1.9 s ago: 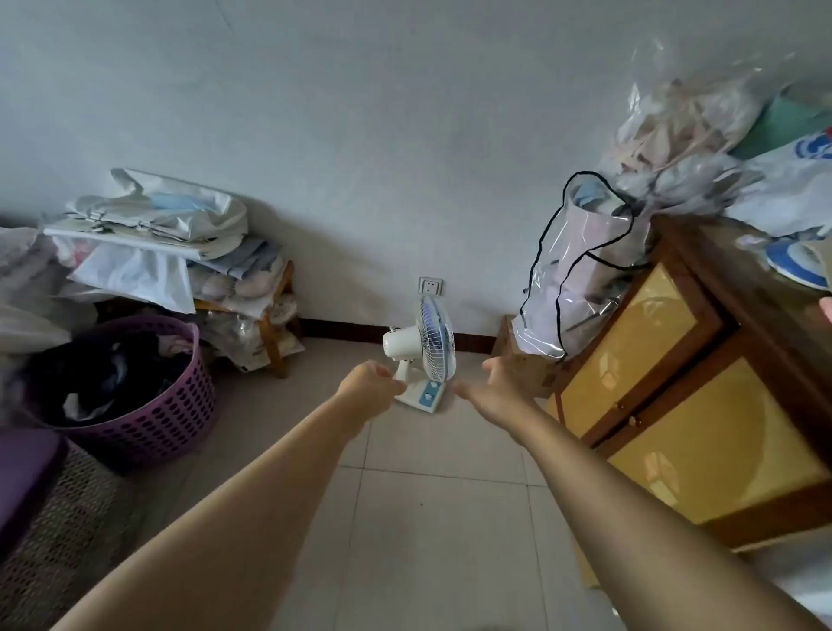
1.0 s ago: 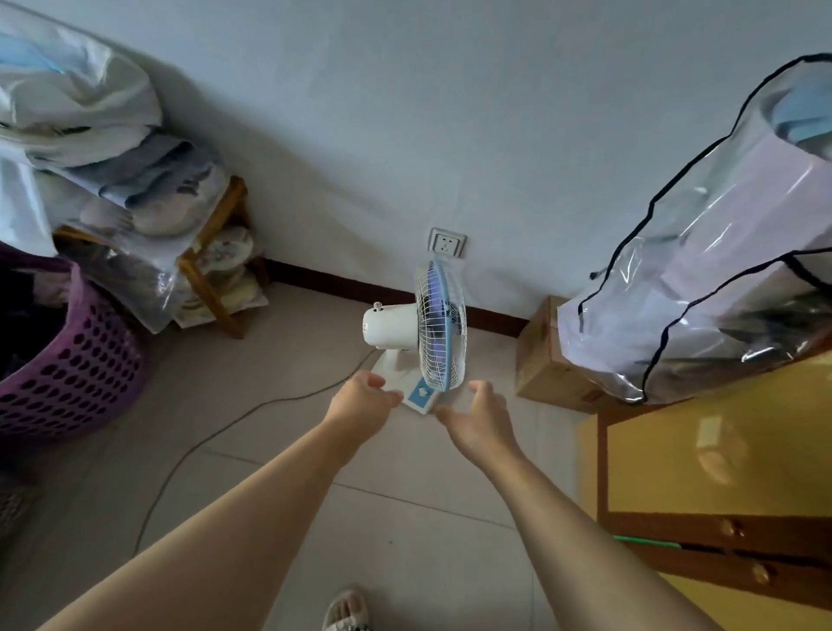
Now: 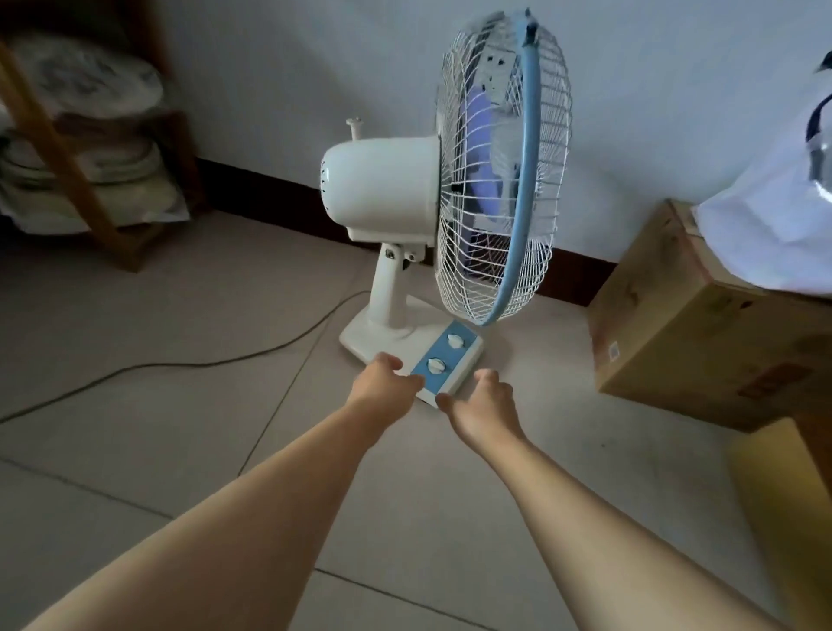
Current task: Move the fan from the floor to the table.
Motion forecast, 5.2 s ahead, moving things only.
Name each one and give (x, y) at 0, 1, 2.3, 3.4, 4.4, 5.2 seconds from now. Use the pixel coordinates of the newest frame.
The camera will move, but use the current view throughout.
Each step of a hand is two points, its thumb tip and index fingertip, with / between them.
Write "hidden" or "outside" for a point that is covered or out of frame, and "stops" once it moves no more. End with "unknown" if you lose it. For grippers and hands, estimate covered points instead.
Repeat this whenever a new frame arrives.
white and blue electric fan: (439, 228) (436, 237) (412, 239) (395, 240) (393, 233) (406, 124)
left hand: (419, 375)/(400, 362) (402, 370)/(383, 371) (388, 383)/(370, 377) (363, 344)/(345, 356) (363, 342)/(343, 367) (359, 281)/(327, 314)
right hand: (436, 393)/(474, 374) (428, 380)/(461, 356) (428, 359)/(456, 344) (422, 338)/(433, 353) (417, 339)/(430, 361) (438, 278)/(453, 309)

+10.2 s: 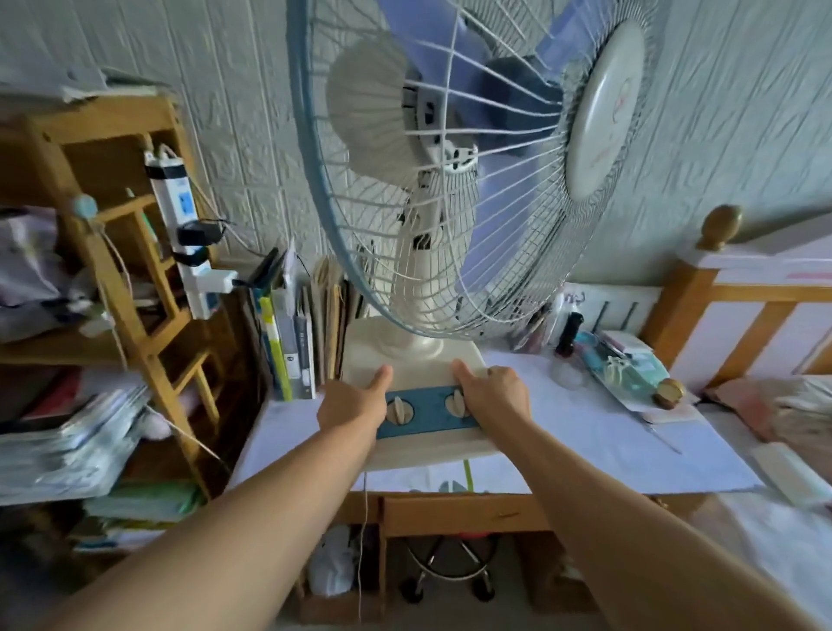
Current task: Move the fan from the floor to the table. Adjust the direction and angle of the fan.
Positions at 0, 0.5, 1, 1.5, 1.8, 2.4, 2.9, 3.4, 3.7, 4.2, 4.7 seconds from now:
white and blue electric fan: (449, 208) (487, 235) (492, 273) (486, 301) (488, 305) (487, 303) (489, 308) (499, 308) (507, 312) (513, 309) (519, 308)
left hand: (385, 361)/(340, 389) (457, 356)/(432, 385) (469, 376)/(445, 402) (470, 397)/(444, 417) (473, 400)/(452, 424) (471, 397)/(446, 419) (476, 400)/(446, 420) (484, 410)/(457, 417) (497, 404)/(458, 404) (466, 384)/(431, 379) (454, 361)/(440, 347)
right hand: (457, 359)/(477, 384) (509, 345)/(520, 362) (515, 366)/(522, 382) (508, 383)/(517, 399) (508, 387)/(519, 399) (507, 384)/(520, 392) (508, 386)/(522, 391) (519, 391)/(529, 391) (512, 410)/(526, 397) (482, 408)/(504, 391) (465, 374)/(501, 358)

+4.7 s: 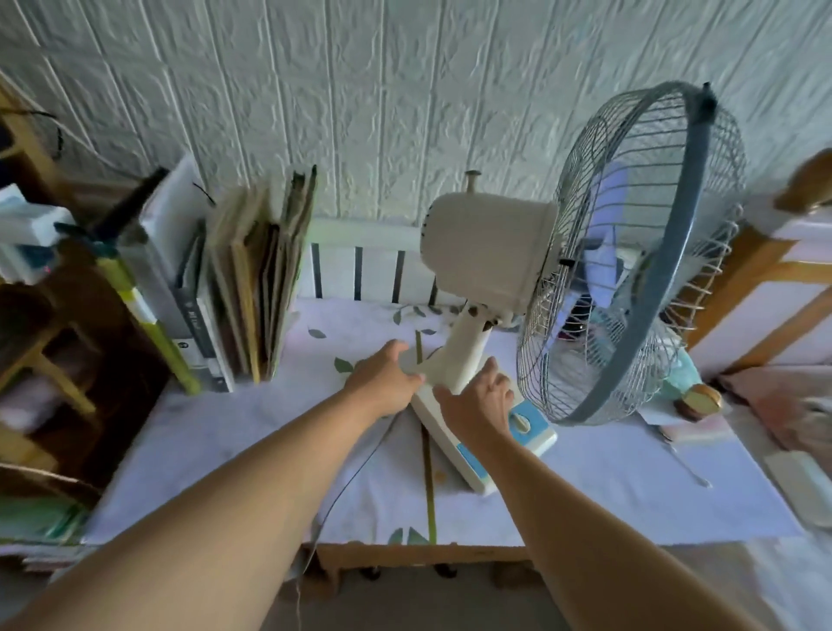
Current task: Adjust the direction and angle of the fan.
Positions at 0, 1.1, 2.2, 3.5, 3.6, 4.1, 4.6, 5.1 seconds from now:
white and blue electric fan: (526, 293) (534, 302) (547, 301) (554, 311) (560, 310) (575, 317) stops
left hand: (421, 370)/(404, 341) (468, 326)/(467, 322) (505, 362)/(491, 345) (499, 377)/(494, 355) (508, 381)/(501, 356) (526, 388)/(510, 362) (507, 373)/(508, 332) (491, 299)/(510, 273)
right hand: (438, 386)/(492, 361) (447, 326)/(488, 328) (465, 374)/(490, 351) (462, 374)/(503, 373) (466, 379)/(507, 372) (477, 389)/(519, 374) (482, 388)/(540, 375) (495, 331)/(636, 311)

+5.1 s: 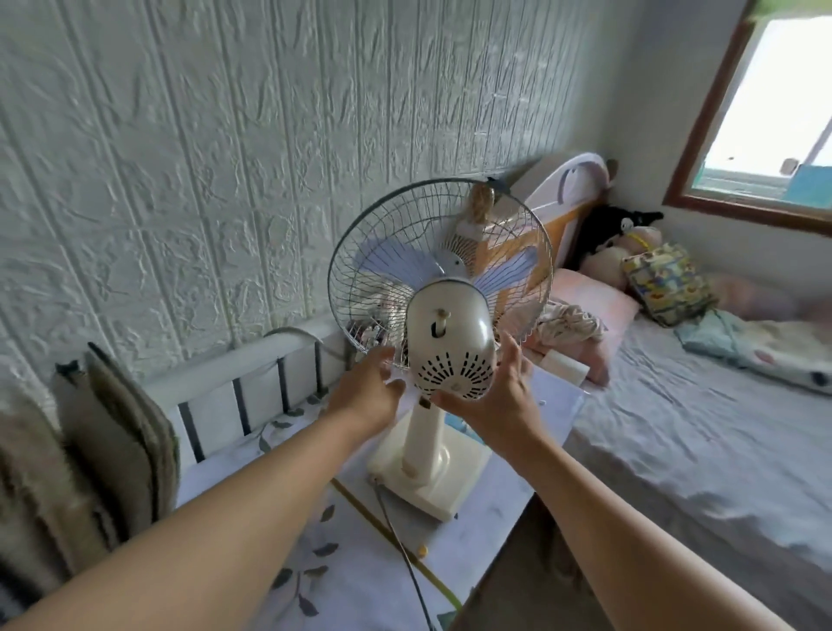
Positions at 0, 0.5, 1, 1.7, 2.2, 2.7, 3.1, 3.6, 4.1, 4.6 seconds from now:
left hand: (401, 374)/(396, 345) (383, 360)/(390, 346) (401, 375)/(407, 367) (409, 388)/(416, 382) (414, 379)/(423, 380) (412, 397)/(423, 378) (412, 376)/(415, 387) (415, 376)/(424, 379) (408, 398)/(425, 381) (415, 380)/(418, 387)
right hand: (430, 396)/(497, 328) (400, 364)/(460, 302) (406, 361)/(462, 298) (412, 361)/(467, 298) (405, 358)/(467, 298) stops

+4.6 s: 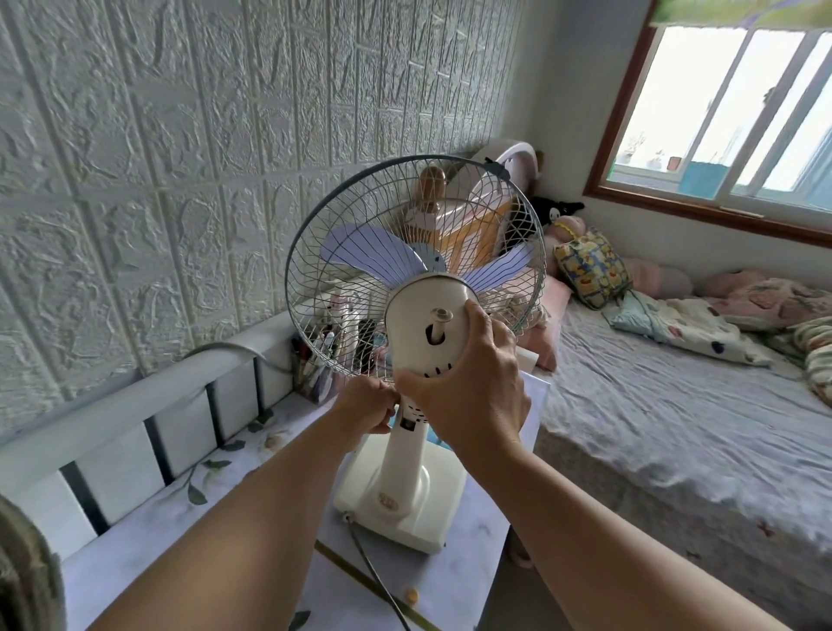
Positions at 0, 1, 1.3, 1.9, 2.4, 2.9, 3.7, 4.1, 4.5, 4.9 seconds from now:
white and blue electric fan: (422, 343) (432, 347) (446, 355) (435, 353) stops
left hand: (390, 396)/(396, 405) (415, 299)/(420, 331) (442, 302)/(448, 329) (421, 305)/(427, 335) (425, 305)/(431, 334) (421, 304)/(425, 338) (424, 311)/(430, 339) (423, 302)/(431, 337) (391, 397)/(401, 400) (389, 404)/(392, 402)
right hand: (394, 375)/(464, 300) (464, 311)/(444, 335) (465, 301)/(440, 340) (428, 303)/(435, 338) (437, 305)/(433, 334) (431, 310)/(428, 336) (433, 313)/(435, 340) stops

